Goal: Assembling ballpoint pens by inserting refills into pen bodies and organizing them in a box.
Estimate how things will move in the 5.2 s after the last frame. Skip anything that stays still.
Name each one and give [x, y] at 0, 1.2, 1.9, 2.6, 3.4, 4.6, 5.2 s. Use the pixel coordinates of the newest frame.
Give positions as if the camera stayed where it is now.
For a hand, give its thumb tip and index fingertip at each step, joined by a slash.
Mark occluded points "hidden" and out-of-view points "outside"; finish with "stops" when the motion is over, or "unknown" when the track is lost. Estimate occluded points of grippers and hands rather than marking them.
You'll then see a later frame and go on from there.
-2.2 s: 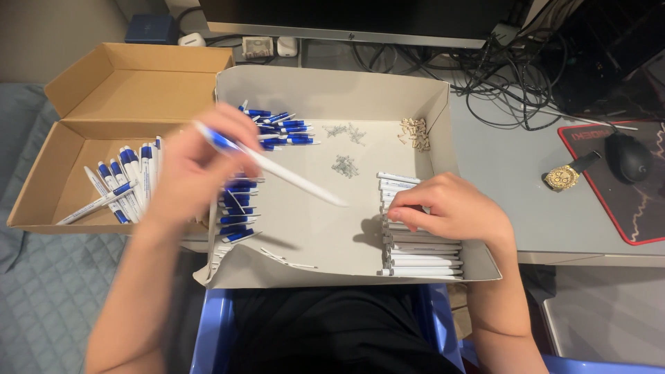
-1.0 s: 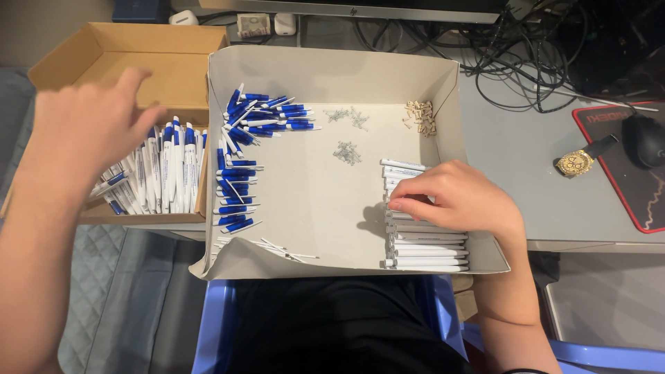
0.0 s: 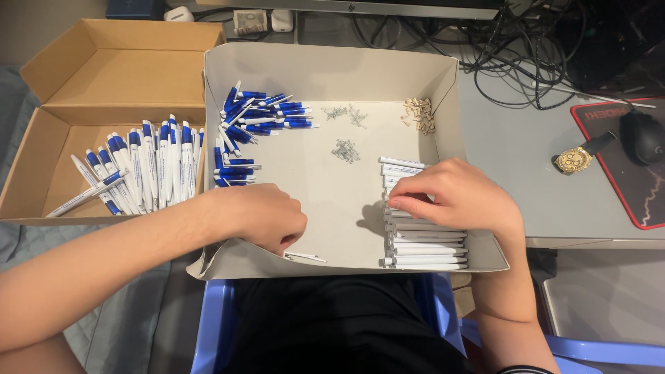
thin white ink refill: hidden [355, 136] [378, 155] [401, 208] [366, 196] [394, 228] [359, 145]
left hand: [277, 249]/[272, 247] [335, 154]/[341, 135] [366, 155]/[370, 141] [387, 190]/[389, 184] [350, 209]/[355, 192] [385, 234]/[370, 226] [344, 153]/[337, 143]
right hand: [397, 198]/[401, 212] [398, 198]/[400, 211] [402, 189]/[399, 201] [405, 188]/[407, 196] [404, 178]/[401, 193] stops

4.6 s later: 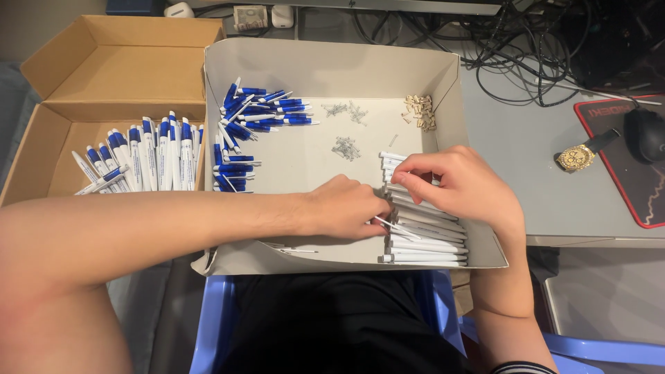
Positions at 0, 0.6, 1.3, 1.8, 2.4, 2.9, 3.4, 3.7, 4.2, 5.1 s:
thin white ink refill: [393, 225] [359, 142] [367, 83] [390, 113] [385, 150] [364, 169] [366, 176] [368, 184] [383, 195] [339, 170]
left hand: [384, 231]/[369, 223] [343, 150]/[336, 140] [357, 103]/[357, 110] [397, 148]/[399, 149] [377, 157]/[375, 170] [345, 167]/[346, 187] [347, 174]/[352, 191] [353, 181]/[355, 197] [370, 194]/[374, 200] [328, 169]/[334, 174]
right hand: [404, 175]/[402, 190] [405, 176]/[399, 191] [399, 177]/[399, 190] [401, 174]/[391, 171] [409, 169]/[417, 194] [405, 179]/[422, 199] [406, 186]/[420, 203] [404, 189]/[418, 206] [400, 193]/[402, 208] [399, 157]/[397, 155]

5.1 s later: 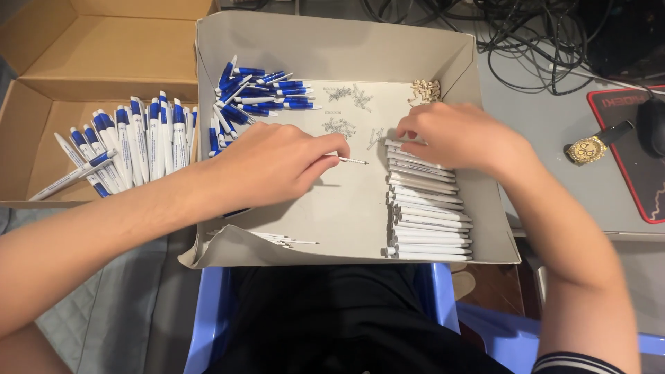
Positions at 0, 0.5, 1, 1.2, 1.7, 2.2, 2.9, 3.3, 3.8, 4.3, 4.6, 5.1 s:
white pen barrel: hidden hidden [395, 162] [394, 163] [376, 172] [369, 176] [362, 185] [361, 184] [364, 184] stops
left hand: [332, 157]/[338, 163] [327, 159]/[330, 165] [332, 149]/[335, 154] [329, 151]/[331, 154] [342, 182]/[353, 146] [239, 147]/[248, 136] [230, 147]/[234, 145] [300, 175]/[318, 161] [315, 203]/[364, 174] [319, 197]/[369, 174] [319, 198]/[371, 176] [310, 200]/[374, 173]
right hand: [405, 146]/[403, 143] [416, 146]/[418, 146] [397, 170]/[400, 166] [400, 170]/[401, 167] [382, 176]/[376, 170] [378, 178]/[372, 174] [370, 185]/[366, 185] [370, 184]/[366, 184] [371, 186]/[374, 185] [415, 98]/[417, 95] [421, 99]/[426, 100] [423, 98]/[435, 106]

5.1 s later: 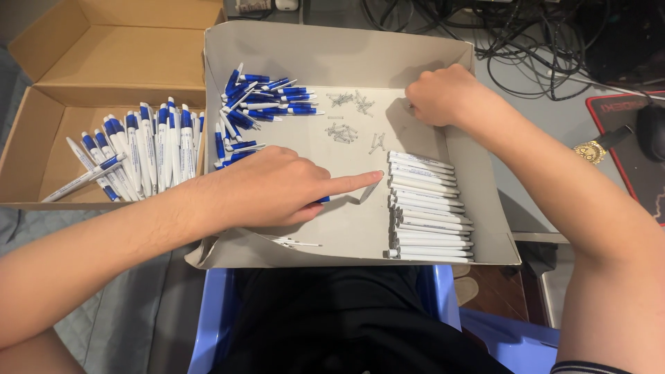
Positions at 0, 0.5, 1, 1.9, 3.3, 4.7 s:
blue pen top with white clip: [323, 199] [319, 199] [317, 198] [323, 200] [328, 198] [337, 181]
small cream clicker piece: hidden hidden [415, 101] [382, 168] [381, 172] [377, 168]
left hand: [315, 201]/[377, 175] [312, 201]/[372, 175] [311, 202]/[372, 174] [308, 203]/[373, 177] [320, 204]/[373, 176] [334, 186]/[331, 172]
right hand: [425, 102]/[437, 111] [419, 103]/[438, 113] [414, 107]/[419, 104] [390, 170]/[384, 167] [391, 167]/[383, 168] [383, 171]/[376, 169]

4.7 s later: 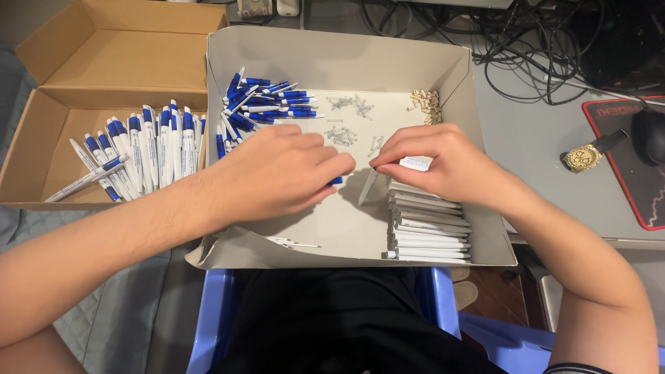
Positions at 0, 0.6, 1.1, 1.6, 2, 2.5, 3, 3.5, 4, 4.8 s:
white pen barrel: [367, 187] [366, 188] [365, 190] [373, 192] [379, 187] [384, 170] [379, 174] [378, 173] [381, 183] [379, 178]
blue pen top with white clip: [335, 181] [363, 168] [369, 171] [367, 172] [366, 172] [357, 162] [346, 161] [327, 173] [326, 189] [330, 179]
left hand: [331, 186]/[328, 172] [334, 150]/[358, 157] [366, 173]/[356, 164] [350, 168]/[352, 169] [366, 180]/[351, 169] [364, 176]/[363, 153] [354, 167]/[353, 160] [340, 181]/[342, 170] [352, 192]/[358, 178] [355, 183]/[358, 184]
right hand: [380, 171]/[373, 170] [377, 184]/[377, 172] [377, 187]/[375, 179] [374, 188]/[370, 179] [375, 186]/[370, 174] [380, 178]/[371, 146] [389, 188]/[380, 150] [403, 176]/[385, 169] [396, 178]/[377, 178] [399, 179]/[377, 173]

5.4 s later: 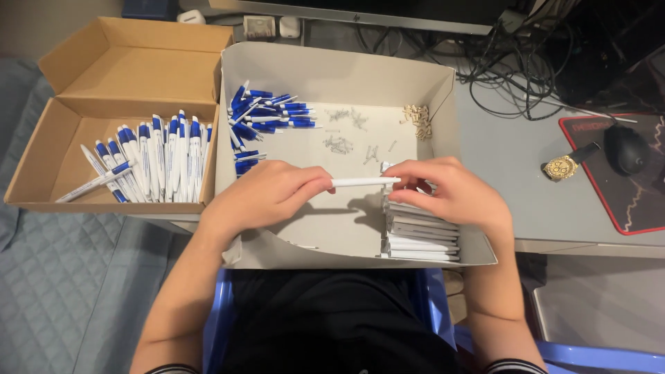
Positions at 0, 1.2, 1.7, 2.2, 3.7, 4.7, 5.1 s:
left hand: [327, 177]/[321, 198] [331, 194]/[335, 182] [332, 200]/[340, 177] [331, 198]/[341, 175] [337, 200]/[338, 195] stops
right hand: [396, 194]/[383, 181] [400, 184]/[393, 177] [397, 188]/[391, 187] [399, 185]/[391, 191] [400, 186]/[391, 189] [402, 180]/[398, 198] [399, 190]/[388, 180]

